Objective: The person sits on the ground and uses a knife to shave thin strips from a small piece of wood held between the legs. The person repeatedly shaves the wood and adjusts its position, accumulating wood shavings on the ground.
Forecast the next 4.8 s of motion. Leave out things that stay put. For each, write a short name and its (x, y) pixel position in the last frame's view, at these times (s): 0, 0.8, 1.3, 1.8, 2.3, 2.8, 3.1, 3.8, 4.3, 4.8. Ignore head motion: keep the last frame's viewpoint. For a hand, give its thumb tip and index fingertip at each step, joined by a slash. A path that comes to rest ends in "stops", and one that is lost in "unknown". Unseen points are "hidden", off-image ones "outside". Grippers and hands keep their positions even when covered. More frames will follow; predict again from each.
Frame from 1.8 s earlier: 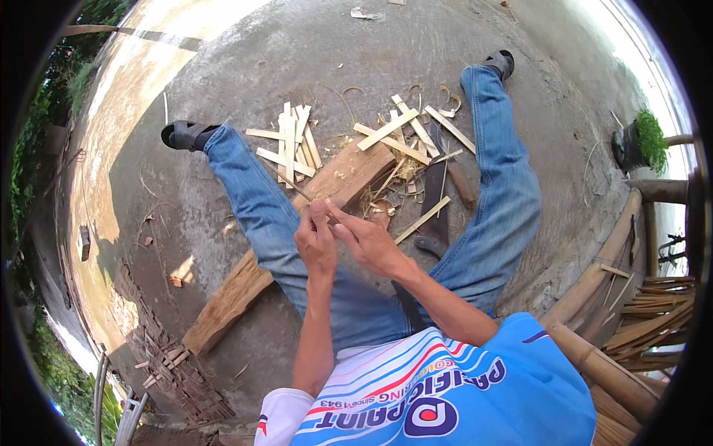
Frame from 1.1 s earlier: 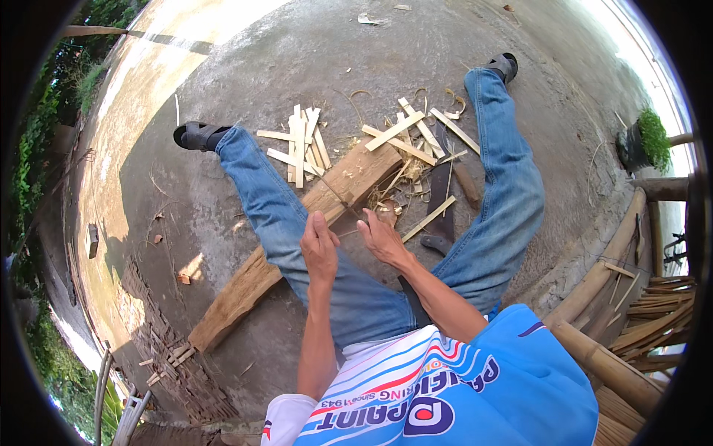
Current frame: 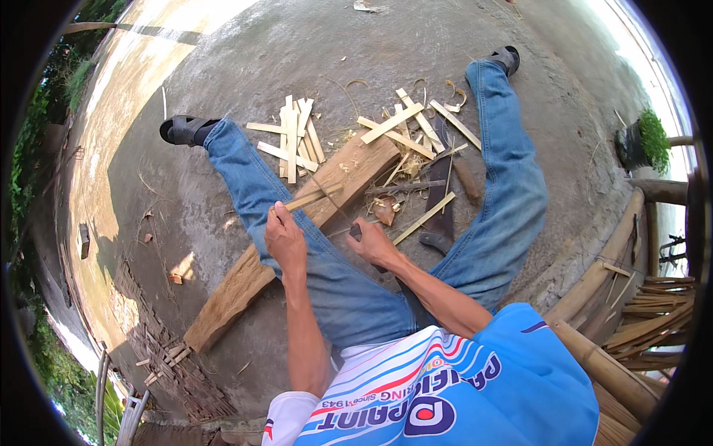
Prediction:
long knife with black handle: (341, 213) (352, 210) (387, 165) (369, 167) (402, 168) (395, 176) (352, 206) (340, 211) (324, 216) (326, 216)
short flat bamboo strip: (311, 197) (310, 197) (340, 196) (354, 227) (310, 206) (292, 185) (303, 184) (303, 191) stops
left hand: (280, 200)/(292, 216) (285, 199)/(294, 215) (298, 229)/(316, 235) (349, 203)/(349, 197) (284, 195)/(285, 195) (278, 185)/(276, 185) (291, 185)/(293, 185) (291, 195)/(294, 193) stops
right hand: (346, 237)/(354, 228) (358, 236)/(366, 228) (360, 179)/(365, 180) (354, 201)/(361, 193) (382, 194)/(388, 189) (383, 198)/(398, 190) (351, 232)/(361, 225) (343, 232)/(349, 227) (331, 240)/(335, 230) (333, 241)/(336, 231)

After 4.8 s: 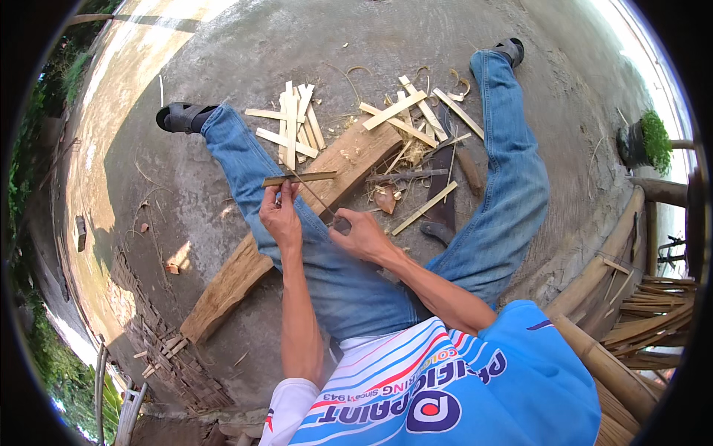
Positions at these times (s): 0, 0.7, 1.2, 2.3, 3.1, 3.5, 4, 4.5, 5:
long knife with black handle: (325, 206) (348, 201) (358, 196) (346, 181) (362, 160) (399, 175) (355, 196) (326, 216) (339, 208)
short flat bamboo strip: (300, 178) (298, 181) (298, 159) (330, 196) (336, 202) (267, 184) (299, 184) (304, 194) (306, 191)
left hand: (286, 182)/(290, 183) (286, 186)/(290, 186) (302, 162)/(308, 162) (329, 198)/(328, 182) (330, 200)/(337, 197) (265, 175)/(274, 167) (259, 186)/(275, 182) (277, 203)/(290, 213) (277, 204)/(296, 215)
right hand: (332, 232)/(336, 221) (351, 226)/(356, 218) (364, 222)/(372, 218) (369, 199)/(378, 195) (353, 192)/(360, 195) (393, 196)/(400, 195) (360, 221)/(373, 215) (329, 235)/(337, 237) (341, 232)/(348, 232)

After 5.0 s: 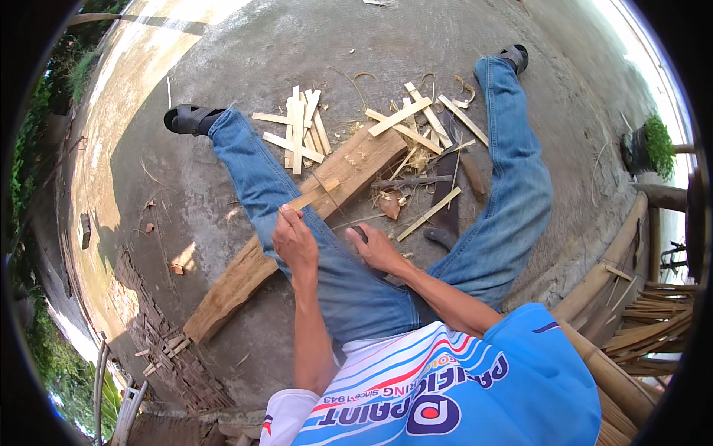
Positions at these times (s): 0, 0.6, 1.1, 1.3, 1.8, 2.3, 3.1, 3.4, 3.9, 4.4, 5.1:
long knife with black handle: (343, 213) (350, 210) (343, 217) (348, 216) (355, 211) (351, 216) (336, 178) (344, 173) (340, 213) (340, 219) (353, 215)
short flat bamboo strip: (310, 196) (308, 200) (306, 201) (307, 201) (307, 201) (307, 199) (346, 196) (318, 189) (311, 197) stops
left hand: (281, 209)/(300, 220) (285, 211)/(303, 224) (279, 213)/(298, 224) (278, 213)/(296, 224) (281, 212)/(299, 222) (282, 208)/(297, 220) (327, 191)/(314, 180) (296, 180)/(297, 178) (286, 201)/(292, 207) (287, 209)/(294, 215) (285, 208)/(290, 211)
right hand: (345, 237)/(351, 236) (352, 233)/(363, 230) (348, 240)/(360, 240) (351, 239)/(364, 238) (355, 232)/(368, 235) (360, 232)/(372, 235) (346, 213)/(351, 199) (344, 206)/(358, 191) (344, 235)/(358, 239) (344, 241)/(358, 248) (357, 237)/(370, 238)

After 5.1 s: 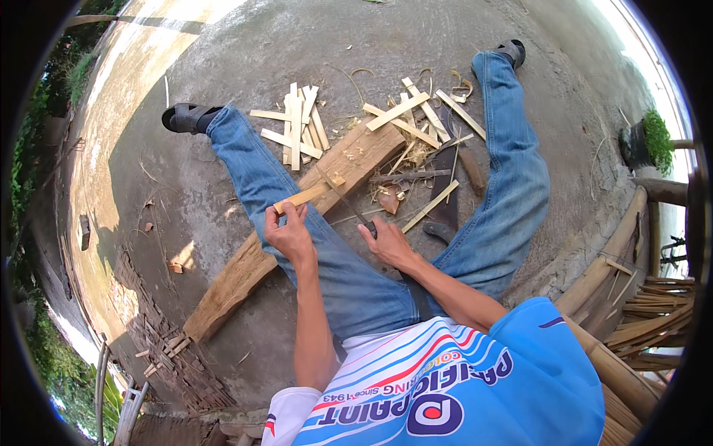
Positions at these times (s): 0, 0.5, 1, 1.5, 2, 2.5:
long knife with black handle: (353, 209) (357, 210) (359, 210) (370, 200) (356, 205) (327, 208)
left hand: (285, 201)/(290, 204) (282, 201)/(289, 206) (286, 198)/(292, 202) (284, 177)/(289, 183) (279, 175)/(285, 191) (280, 173)/(290, 189)
right hand: (357, 230)/(370, 232) (361, 231)/(375, 232) (365, 228)/(381, 231) (373, 211)/(373, 229) (358, 219)/(365, 227) (330, 226)/(340, 223)

